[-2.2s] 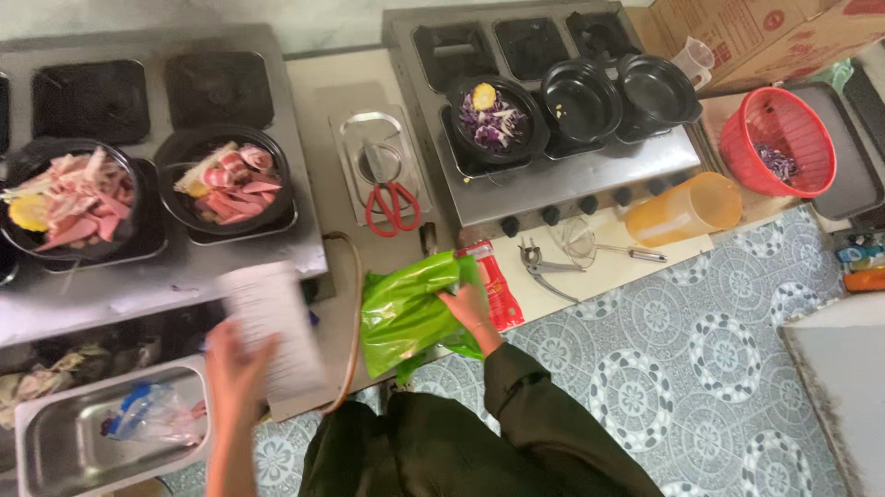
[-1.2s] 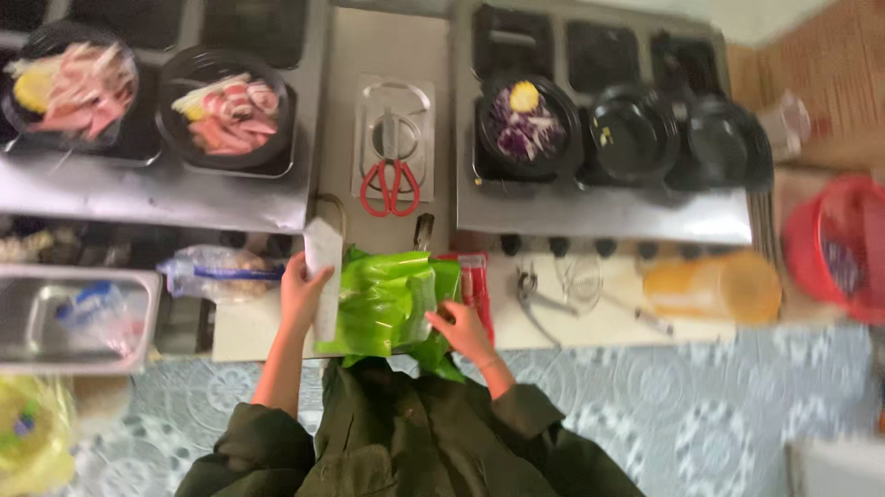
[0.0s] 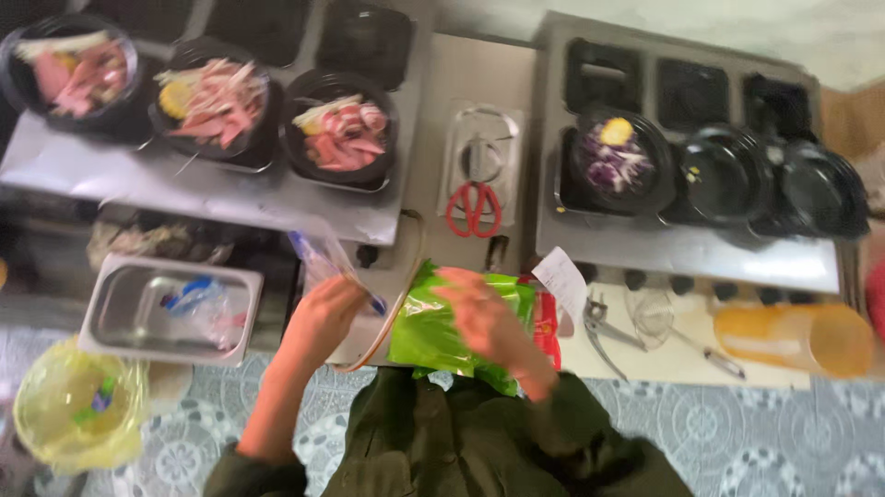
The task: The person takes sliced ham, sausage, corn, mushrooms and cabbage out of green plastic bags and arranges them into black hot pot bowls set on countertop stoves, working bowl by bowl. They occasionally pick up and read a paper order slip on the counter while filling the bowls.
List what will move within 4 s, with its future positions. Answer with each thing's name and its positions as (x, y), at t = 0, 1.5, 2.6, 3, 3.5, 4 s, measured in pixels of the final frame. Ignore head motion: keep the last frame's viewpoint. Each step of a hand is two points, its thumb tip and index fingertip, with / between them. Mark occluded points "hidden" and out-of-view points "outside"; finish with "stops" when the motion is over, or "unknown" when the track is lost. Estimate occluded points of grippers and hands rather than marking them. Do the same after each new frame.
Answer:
clear and blue bag of fish balls: (332, 269) (577, 321) (577, 334) (580, 330) (590, 328) (617, 292)
handful of fish balls: hidden hidden (637, 290) (611, 170) (631, 183) (631, 183)
left hand: (363, 306)/(362, 298) (582, 332)/(576, 330) (555, 295)/(549, 297) (559, 295)/(553, 299) (569, 304)/(559, 306) (608, 338)/(596, 287)
right hand: (458, 310)/(440, 289) (546, 335)/(544, 321) (619, 296)/(612, 294) (611, 153)/(598, 152) (626, 274)/(614, 246) (604, 321)/(599, 310)

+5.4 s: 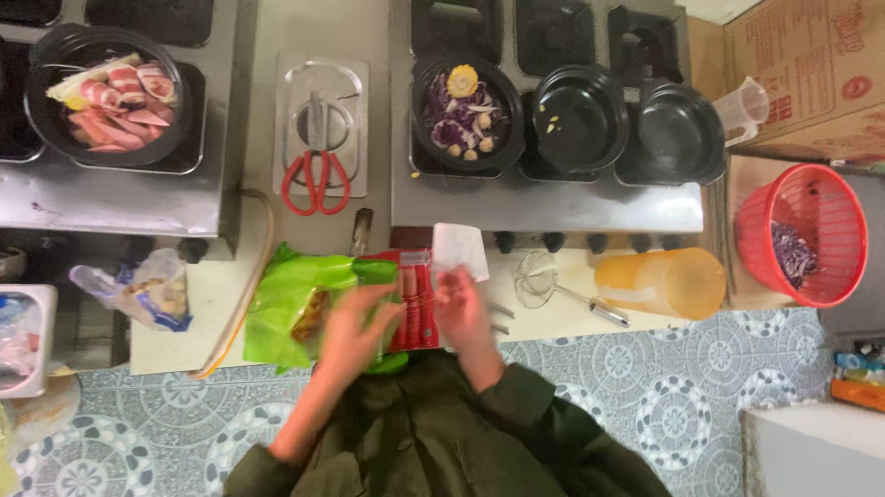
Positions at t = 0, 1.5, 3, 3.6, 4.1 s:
white paper order slip: (459, 254) (398, 200) (408, 193) (408, 191) (408, 186)
red-handled scissors: (317, 163) (317, 163) (349, 162) (353, 171) (355, 167)
left hand: (396, 310)/(390, 290) (403, 228)/(391, 199) (368, 211)/(344, 185) (351, 223)/(343, 183) (348, 220)/(336, 166)
right hand: (463, 273)/(454, 274) (426, 233)/(421, 205) (444, 233)/(429, 217) (442, 225)/(428, 210) (445, 235)/(432, 208)

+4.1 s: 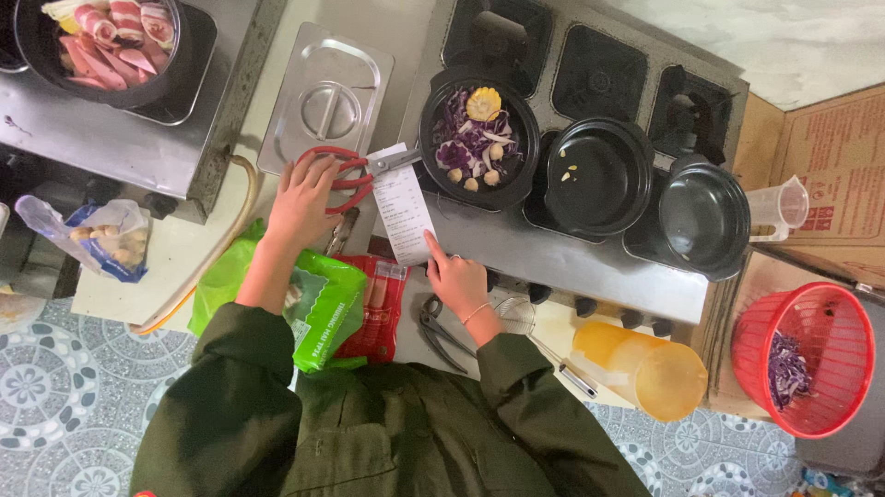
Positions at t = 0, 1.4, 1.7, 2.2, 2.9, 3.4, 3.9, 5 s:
green plastic meat bag: (290, 295) (276, 299) (278, 305) (300, 305) (286, 314) (290, 307) (291, 298) (285, 292)
left hand: (336, 221)/(336, 164) (236, 333)/(236, 270) (249, 335)/(259, 276) (214, 292)/(218, 239) (270, 298)/(263, 268) (267, 255)/(265, 259) (272, 241)/(271, 240) (269, 251)/(256, 252)
right hand: (432, 261)/(425, 231) (273, 311)/(286, 281) (283, 306)/(295, 290) (309, 263)/(313, 259) (284, 297)/(282, 283) (290, 264)/(297, 262) (298, 258)/(301, 255) (291, 289)/(295, 290)

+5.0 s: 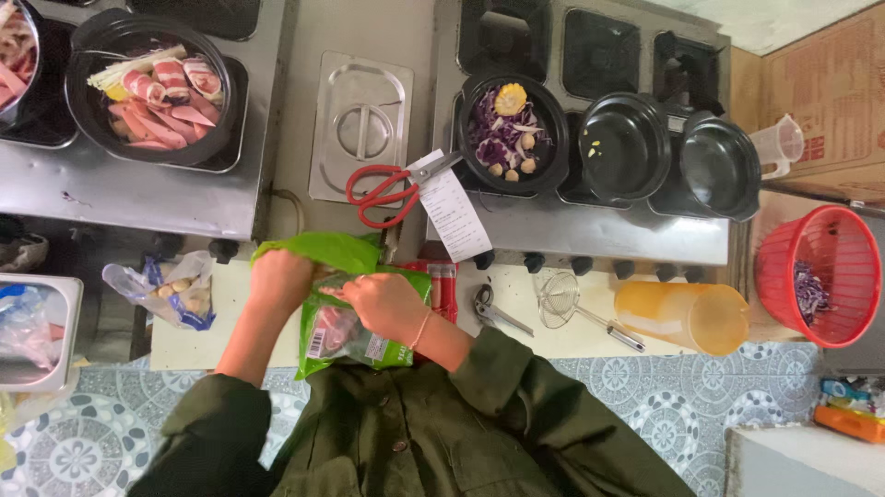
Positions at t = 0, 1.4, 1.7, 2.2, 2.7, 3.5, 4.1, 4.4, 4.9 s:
small scrap of sliced meat: hidden (407, 282) (451, 258) (468, 141) (470, 120) (480, 125) stops
small scrap of sliced meat: hidden (420, 306) (467, 271) (538, 188) (543, 163) (486, 146) stops
left hand: (316, 270)/(303, 274) (408, 297)/(409, 273) (464, 266)/(457, 254) (472, 157)/(471, 156) (463, 131)/(454, 138) (374, 214)/(365, 201) (314, 316)/(308, 314) (319, 314)/(317, 314) (305, 285)/(301, 277)
right hand: (357, 299)/(360, 299) (411, 292)/(397, 289) (457, 272)/(443, 263) (526, 193)/(528, 161) (534, 148)/(528, 136) (508, 142)/(495, 128) (329, 313)/(324, 308) (328, 295)/(325, 287) (330, 300)/(316, 292)

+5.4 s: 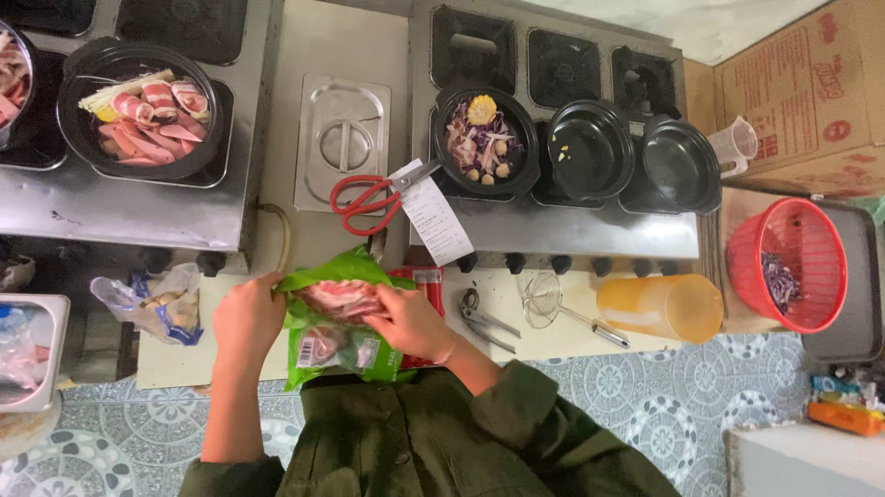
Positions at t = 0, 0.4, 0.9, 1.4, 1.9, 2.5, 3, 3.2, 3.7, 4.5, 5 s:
green plastic meat bag: (346, 320) (382, 306) (382, 306) (382, 306) (382, 306) (382, 306) (382, 306) (382, 306) (382, 306) (341, 295) (415, 280)
large slab of sliced meat: (343, 300) (429, 265) (510, 148) (487, 131) (496, 81) (471, 112) (443, 109) (402, 105) (411, 348) (326, 275) hidden
portion of sliced meat: hidden hidden hidden hidden (547, 41) (536, 91) (549, 94) (528, 106) (489, 132) (490, 127) (486, 139)
left hand: (278, 293)/(279, 278) (330, 277)/(314, 245) (490, 157)/(485, 133) (465, 137)/(455, 123) (472, 80)/(464, 62) (487, 116)/(471, 94) (448, 115)/(438, 89) (402, 101)/(409, 84) (393, 325)/(414, 319) (308, 255)/(319, 252) (423, 244)/(416, 230)
right hand: (364, 322)/(365, 298) (479, 268)/(469, 249) (541, 162)/(533, 138) (510, 144)/(514, 128) (535, 96)/(544, 81) (521, 123)/(533, 115) (547, 117)/(548, 106) (535, 135)/(536, 122) (501, 137)/(503, 123) (503, 130)/(505, 120) (519, 141)/(512, 125)

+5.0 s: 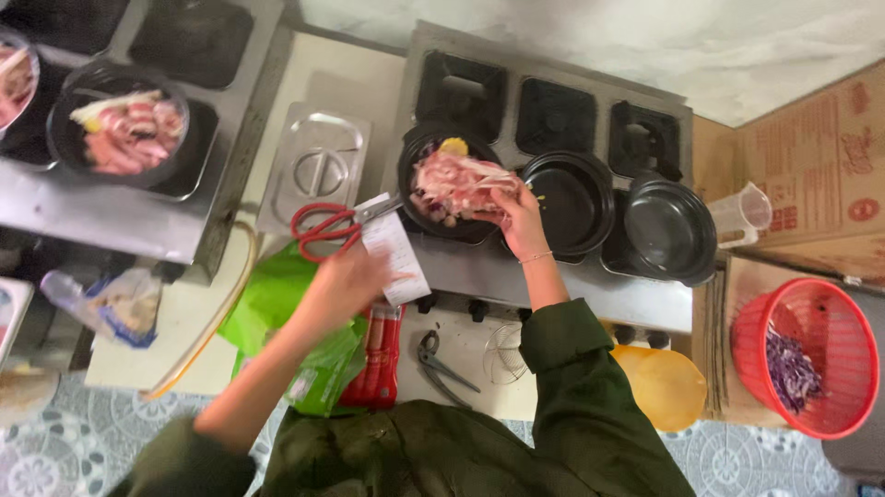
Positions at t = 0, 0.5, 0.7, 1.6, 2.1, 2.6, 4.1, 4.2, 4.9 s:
portion of sliced meat: (465, 184) (472, 181) (463, 177) (480, 183) (526, 185) (518, 196) (479, 209) (479, 209) (472, 214)
left hand: (383, 283)/(380, 268) (467, 185)/(466, 172) (452, 186)/(440, 179) (468, 190)/(454, 179) (434, 188)/(448, 177) (437, 184)/(435, 170) (464, 217)/(462, 186) (460, 224)/(456, 192) (465, 208)/(465, 187)
right hand: (496, 189)/(493, 173) (486, 196)/(487, 172) (472, 193)/(478, 182) (476, 197)/(492, 180) (525, 195)/(532, 189) (520, 203)/(522, 194) (477, 210)/(479, 202) stops

